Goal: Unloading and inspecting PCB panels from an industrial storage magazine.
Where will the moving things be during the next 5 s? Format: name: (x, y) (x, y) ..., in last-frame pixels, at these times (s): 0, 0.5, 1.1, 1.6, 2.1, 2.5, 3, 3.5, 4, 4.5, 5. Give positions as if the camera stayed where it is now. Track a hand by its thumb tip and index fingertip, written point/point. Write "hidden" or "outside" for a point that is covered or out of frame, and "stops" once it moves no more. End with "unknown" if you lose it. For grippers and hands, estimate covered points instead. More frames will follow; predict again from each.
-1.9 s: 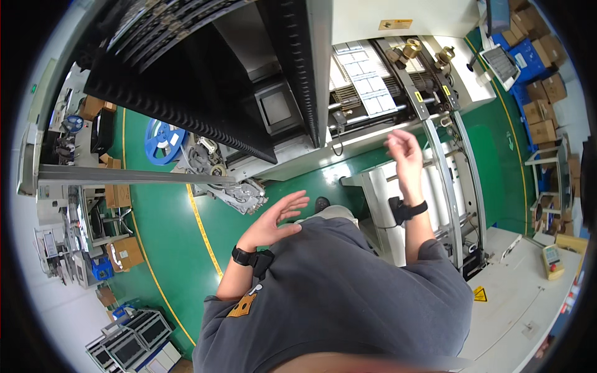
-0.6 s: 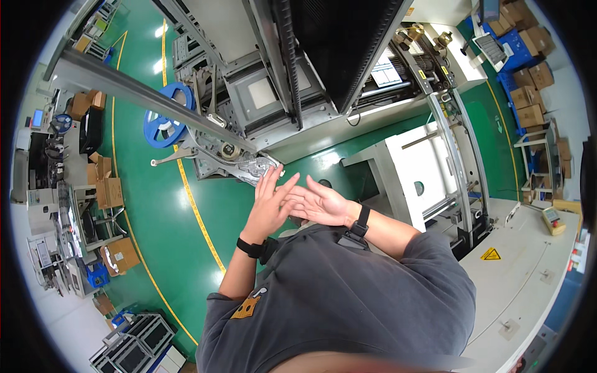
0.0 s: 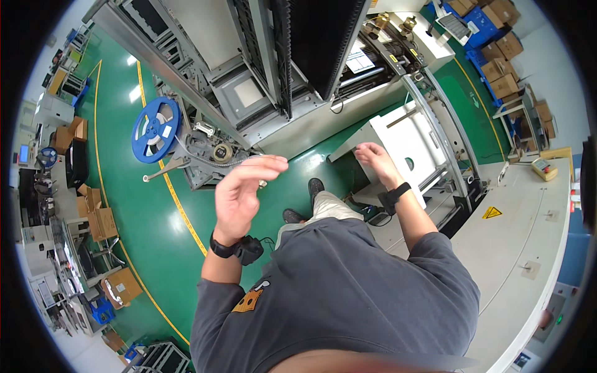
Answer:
left hand: (258, 198)/(272, 176) (516, 281)/(484, 270) (513, 56)/(506, 64) (523, 58)/(518, 64) (503, 35)/(511, 59) (489, 103)/(484, 128) (396, 316)/(378, 314) (389, 274)/(367, 280) (388, 294)/(367, 283) (382, 164)/(378, 180) (403, 150)/(384, 115)
right hand: (362, 146)/(357, 148) (366, 132)/(367, 134) (367, 135)/(369, 136) (368, 135)/(369, 135) (369, 134)/(369, 135) stops

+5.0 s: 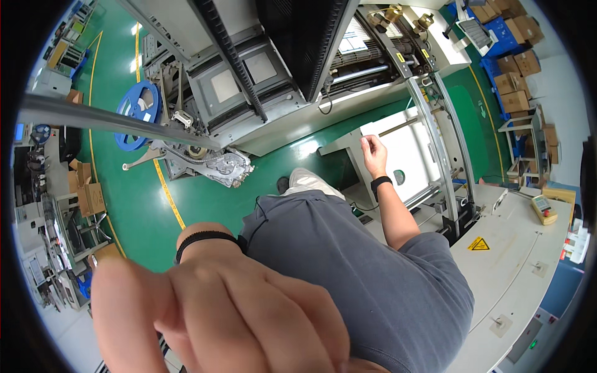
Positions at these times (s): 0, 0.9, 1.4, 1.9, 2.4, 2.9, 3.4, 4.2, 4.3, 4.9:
left hand: outside (361, 154)/(355, 141) (352, 144)/(352, 141) (339, 141)/(334, 150) (344, 146)/(341, 139) (342, 140)/(341, 146) (333, 146)/(332, 150) (279, 195)/(281, 189) (273, 197)/(276, 189) (263, 191)/(273, 187)
right hand: (364, 139)/(363, 142) (356, 156)/(359, 156) (357, 161)/(360, 158) (359, 160)/(361, 158) (359, 160)/(361, 158) (358, 160)/(359, 158) (358, 157)/(360, 156) (361, 144)/(361, 145) (362, 143)/(360, 145) (359, 167)/(357, 165)

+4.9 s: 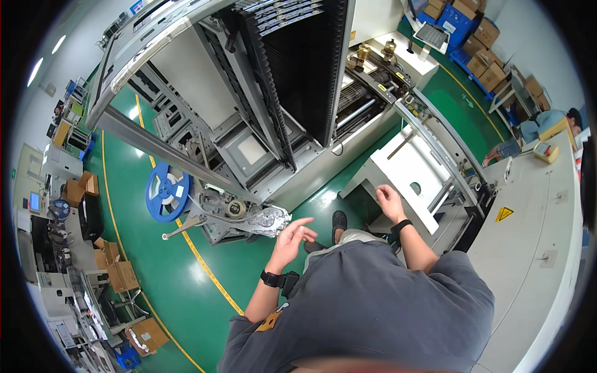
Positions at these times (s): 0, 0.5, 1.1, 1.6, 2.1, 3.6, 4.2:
left hand: (306, 229)/(313, 224) (309, 228)/(312, 220) (319, 221)/(321, 215) (332, 210)/(336, 204) (141, 246)/(133, 248) (116, 119)/(80, 125) (116, 119)/(80, 123)
right hand: (378, 191)/(376, 190) (385, 180)/(386, 177) (385, 176)/(388, 181) (383, 175)/(387, 181) (382, 176)/(386, 182) (383, 177)/(388, 183) (395, 156)/(393, 156)

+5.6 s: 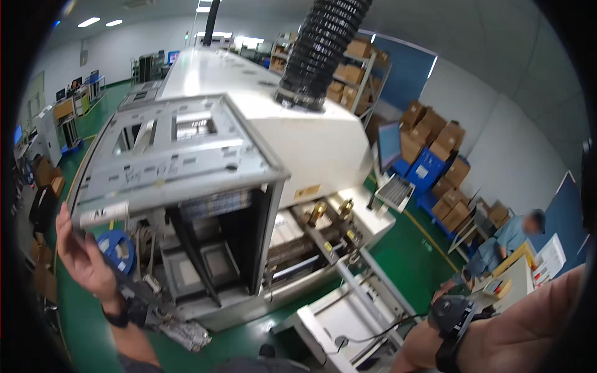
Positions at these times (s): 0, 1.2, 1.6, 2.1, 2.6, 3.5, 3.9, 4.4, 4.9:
white six-section LED PCB panel: (219, 211) (219, 211) (219, 211) (219, 211) (219, 211) (213, 216) (215, 216) (214, 223) (214, 247)

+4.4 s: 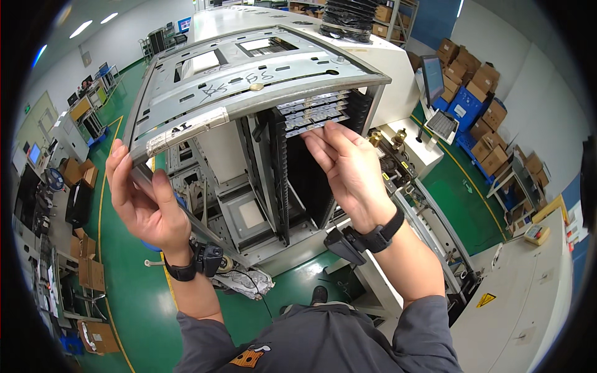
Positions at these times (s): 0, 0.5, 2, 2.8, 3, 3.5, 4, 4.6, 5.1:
white six-section LED PCB panel: (317, 125) (324, 145) (332, 178) (393, 248) (367, 274) (363, 269) (374, 259) (380, 254) (390, 258)
right hand: (330, 123)/(319, 125) (368, 156)/(348, 156) (327, 216)/(432, 200) (432, 348)/(485, 285) (434, 345)/(471, 274) (434, 304)/(431, 232) (431, 271)/(423, 229) (432, 262)/(421, 222) (434, 266)/(427, 224)

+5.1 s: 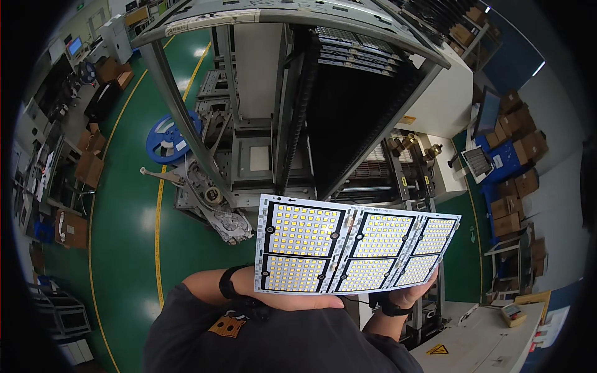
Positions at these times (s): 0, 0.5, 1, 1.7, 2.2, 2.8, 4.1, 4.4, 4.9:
white six-section LED PCB panel: (375, 257) (369, 253) (362, 252) (372, 239) (373, 244) (367, 248) (344, 243) (341, 241) (331, 239)
left hand: (333, 311)/(356, 278) (332, 306)/(352, 279) (326, 302)/(345, 280) (343, 293)/(356, 270) (342, 296)/(355, 272) (332, 297)/(349, 273) (313, 291)/(332, 271) (310, 285)/(326, 262) (300, 285)/(320, 239)
right hand: (413, 290)/(425, 244) (413, 284)/(420, 245) (409, 292)/(418, 246) (411, 262)/(414, 235) (411, 268)/(416, 236) (409, 280)/(413, 239) (395, 295)/(401, 246) (392, 295)/(400, 248) (382, 300)/(394, 252)

